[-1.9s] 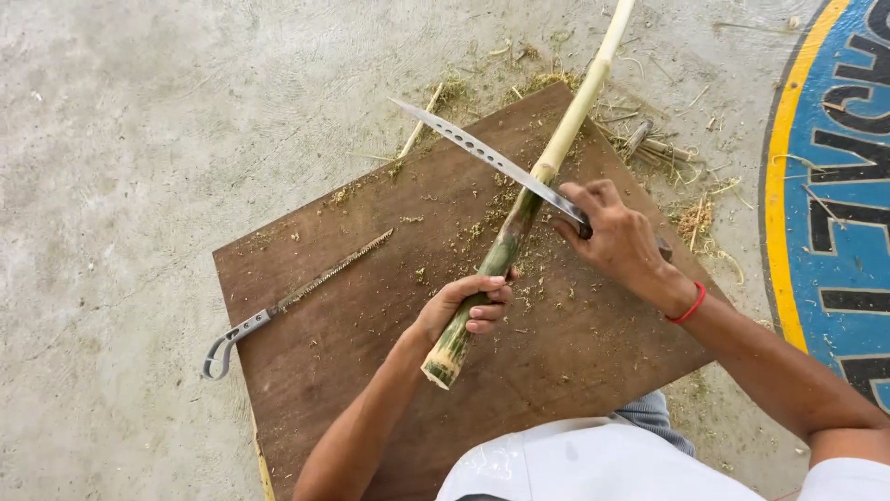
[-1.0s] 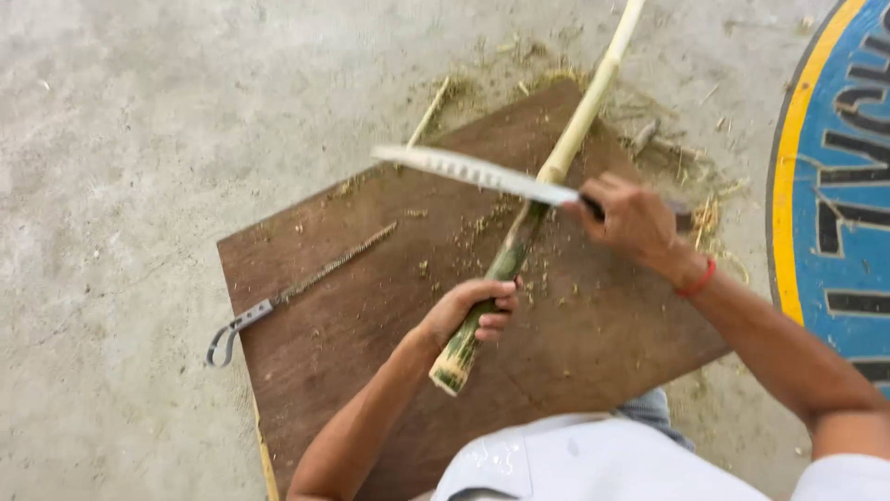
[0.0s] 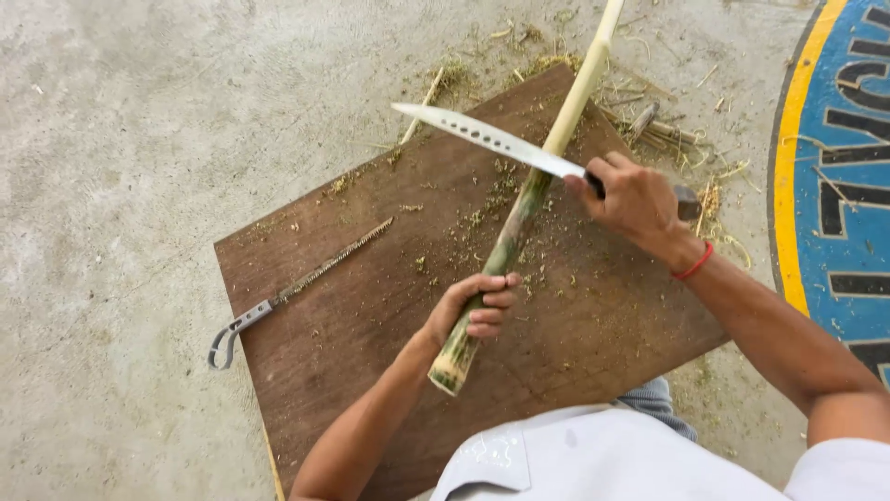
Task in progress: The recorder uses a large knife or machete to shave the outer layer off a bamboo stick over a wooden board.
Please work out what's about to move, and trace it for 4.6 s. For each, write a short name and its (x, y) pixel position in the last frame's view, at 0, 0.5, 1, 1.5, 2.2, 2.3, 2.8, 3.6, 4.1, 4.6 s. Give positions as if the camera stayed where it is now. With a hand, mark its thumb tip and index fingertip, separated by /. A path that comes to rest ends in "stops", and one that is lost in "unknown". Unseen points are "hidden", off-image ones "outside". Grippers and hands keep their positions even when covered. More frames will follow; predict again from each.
long partly shaved bamboo pole: (538, 182) (531, 185) (539, 175) (539, 177) (529, 194) (543, 161) (535, 186) (549, 169) (548, 180) (541, 175)
machete with perforated blade: (542, 160) (536, 170) (519, 201) (517, 211) (529, 175) (536, 180) (539, 171) (536, 183) (528, 202) (558, 140)
left hand: (496, 281)/(506, 282) (483, 274)/(487, 285) (478, 275)/(479, 290) (476, 280)/(478, 293) (478, 278)/(478, 291) (478, 281)/(478, 295) (484, 285)/(486, 301) (499, 298)/(501, 310) (501, 302)/(492, 313) (477, 284)/(488, 302)
right hand: (569, 182)/(598, 186) (571, 193)/(597, 198) (560, 222)/(581, 219) (557, 233)/(582, 228) (565, 200)/(589, 200) (570, 203)/(595, 204) (567, 194)/(592, 191) (568, 203)/(588, 205) (565, 220)/(587, 220) (586, 164)/(608, 179)

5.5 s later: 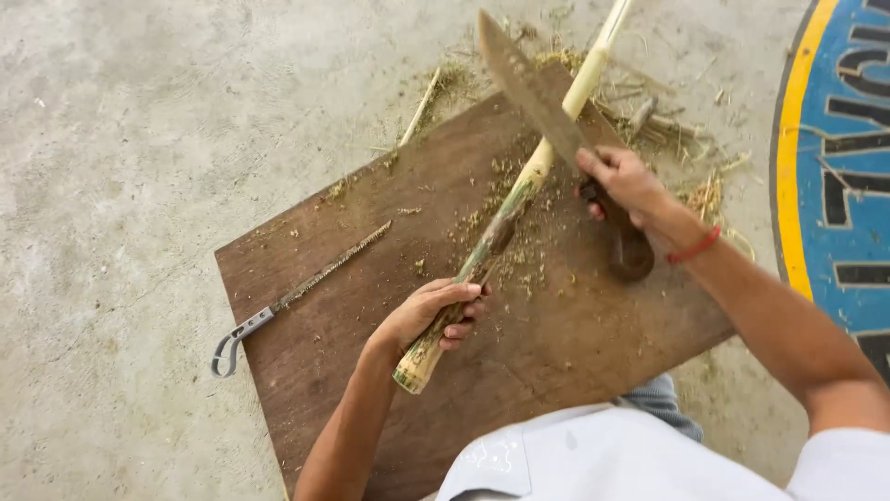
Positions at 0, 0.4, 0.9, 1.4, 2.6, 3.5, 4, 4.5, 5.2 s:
long partly shaved bamboo pole: (531, 177) (526, 180) (520, 185) (530, 177) (525, 184) (536, 195) (539, 193) (534, 198) (535, 188)
machete with perforated blade: (566, 139) (548, 163) (544, 178) (559, 168) (551, 172) (539, 212) (538, 214) (619, 81) (622, 92)
left hand: (472, 288)/(485, 294) (463, 286)/(479, 291) (458, 277)/(476, 283) (479, 292)/(470, 297) (464, 286)/(476, 293) (481, 324)/(464, 310) (478, 349)/(464, 331) (463, 362)/(449, 341) (452, 342)/(434, 320)
right hand: (581, 154)/(575, 171) (570, 177)/(565, 193) (562, 191)/(553, 203) (575, 177)/(568, 195) (573, 186)/(564, 202) (559, 224)/(562, 221) (557, 234)/(581, 215) (642, 92)/(648, 133) (630, 121)/(628, 138)

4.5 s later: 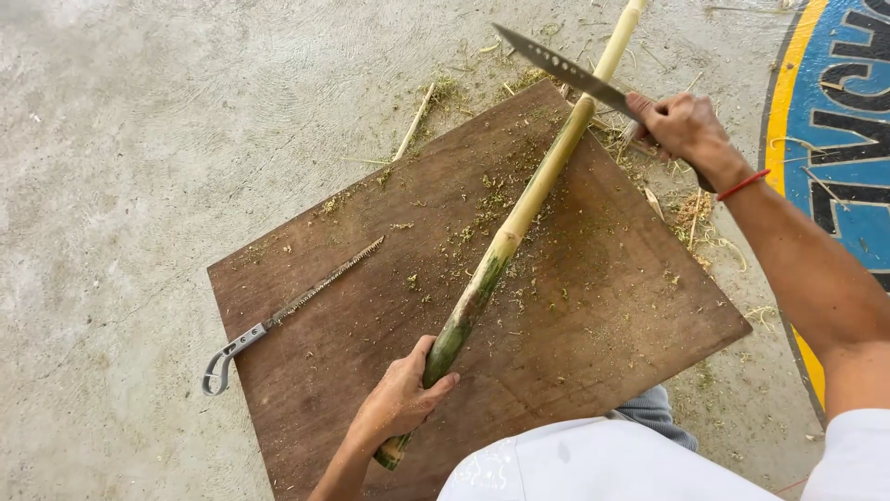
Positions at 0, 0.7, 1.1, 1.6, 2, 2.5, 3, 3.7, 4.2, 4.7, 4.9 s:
machete with perforated blade: (608, 95) (611, 106) (564, 141) (586, 122) (553, 169) (620, 77) (601, 103) (626, 87) (614, 97) (602, 111) (612, 126)
left hand: (457, 377)/(443, 355) (446, 357)/(427, 334) (452, 345)/(435, 323) (466, 353)/(452, 333) (486, 294)/(485, 312) (486, 314)/(485, 321) (490, 317)/(485, 326) (487, 326)/(480, 338) (468, 324)/(473, 329) (461, 325)/(465, 341) (451, 320)/(465, 346)
right hand: (631, 105)/(637, 145) (619, 134)/(618, 150) (590, 158)/(589, 173) (602, 132)/(602, 127) (574, 172)/(588, 179) (628, 104)/(641, 117) (617, 118)/(626, 125) (638, 98)/(651, 114) (634, 111)/(640, 121) (630, 127)/(637, 134) (633, 144)/(645, 154)

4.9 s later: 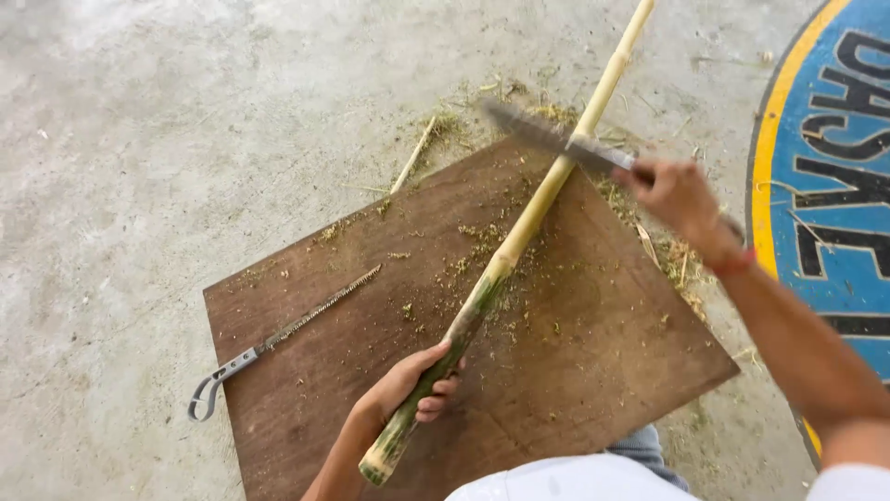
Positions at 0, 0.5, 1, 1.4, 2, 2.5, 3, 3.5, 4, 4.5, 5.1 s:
long partly shaved bamboo pole: (523, 232) (514, 233) (517, 234) (524, 228) (529, 234) (539, 215) (532, 235) (539, 229) (536, 223) (533, 229) (541, 216)
machete with perforated blade: (601, 157) (604, 131) (605, 137) (575, 166) (586, 158) (550, 233) (549, 224) (601, 147) (611, 120) (588, 160) (548, 231)
left hand: (444, 342)/(457, 370) (433, 332)/(445, 374) (456, 345)/(442, 374) (475, 342)/(460, 368) (481, 352)/(464, 377) (487, 347)/(467, 362) (488, 349)/(469, 371) (491, 346)/(470, 361) (490, 339)/(472, 360) (484, 351)/(466, 366) (492, 340)/(483, 351)
right hand: (620, 175)/(632, 185) (619, 143)/(630, 160) (624, 152)/(634, 162) (593, 181)/(607, 194) (604, 176)/(621, 189) (570, 241)/(583, 238) (565, 235)/(577, 243) (619, 153)/(620, 157) (618, 136)/(630, 150) (611, 178)/(615, 182) (570, 241)/(589, 245)

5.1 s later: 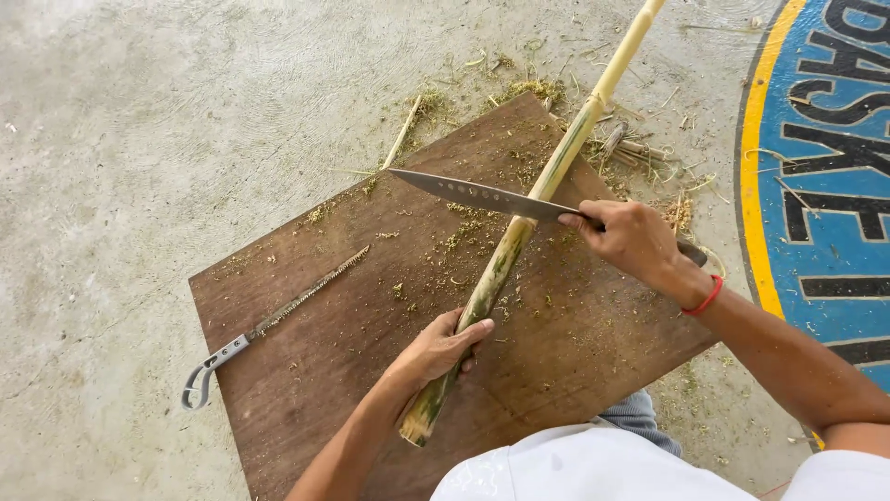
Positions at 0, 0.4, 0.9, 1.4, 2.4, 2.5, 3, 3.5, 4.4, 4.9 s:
long partly shaved bamboo pole: (538, 196) (540, 205) (527, 188) (520, 196) (517, 202) (518, 205) (523, 202) (528, 191) stops
machete with perforated blade: (545, 212) (599, 111) (535, 209) (574, 127) (590, 122) (603, 92) (568, 162) (549, 211) (535, 207) (589, 115)
left hand: (491, 321)/(482, 333) (496, 330)/(486, 343) (476, 318)/(472, 329) (477, 324)/(470, 337) (468, 325)/(464, 345) (473, 328)/(466, 346) (484, 324)/(473, 342) (479, 331)/(471, 347) (476, 306)/(476, 328) (475, 307)/(477, 329)
right hand: (568, 222)/(586, 225) (612, 128)/(616, 135) (557, 214)/(571, 212) (598, 132)/(594, 132) (620, 132)/(623, 146) (619, 104)/(628, 114) (591, 173)/(600, 178) (574, 217)/(587, 226) (556, 220)/(571, 224) (597, 130)/(614, 142)

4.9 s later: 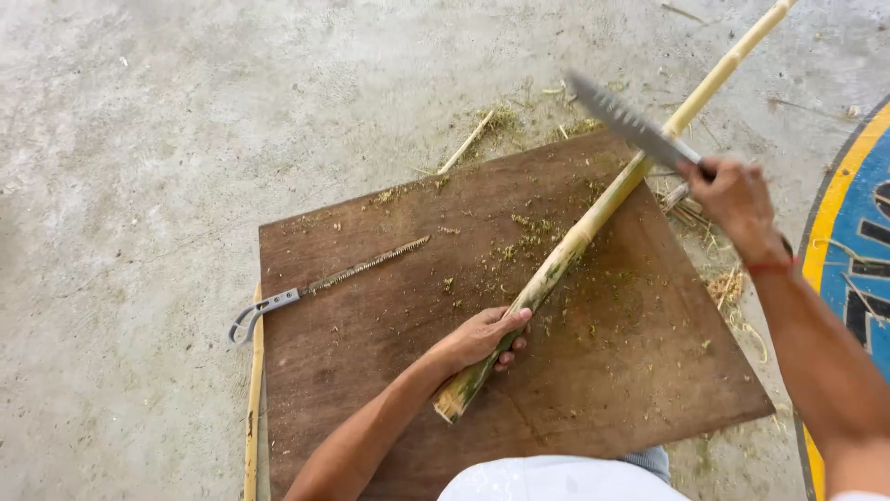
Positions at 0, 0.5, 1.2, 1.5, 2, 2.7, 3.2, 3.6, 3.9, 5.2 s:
long partly shaved bamboo pole: (604, 207) (614, 202) (607, 200) (616, 187) (606, 210) (617, 184) (604, 208) (596, 218) (593, 204) (611, 206)
machete with perforated blade: (674, 154) (700, 142) (689, 139) (624, 223) (646, 206) (625, 213) (614, 237) (676, 147) (602, 227) (634, 193)
left hand: (526, 310)/(521, 332) (527, 311)/(522, 335) (523, 311)/(517, 334) (526, 324)/(523, 329) (529, 326)/(521, 331) (522, 341)/(511, 344) (511, 339)/(507, 330) (513, 331)/(501, 337) (519, 317)/(511, 321) (545, 318)/(530, 326)
right hand: (681, 170)/(692, 186) (712, 160)/(718, 167) (698, 164)/(707, 176) (648, 240)/(652, 244) (669, 222)/(669, 233) (651, 236)/(661, 244) (640, 249)/(653, 258) (686, 156)/(695, 174) (623, 238)/(635, 246) (653, 213)/(659, 217)

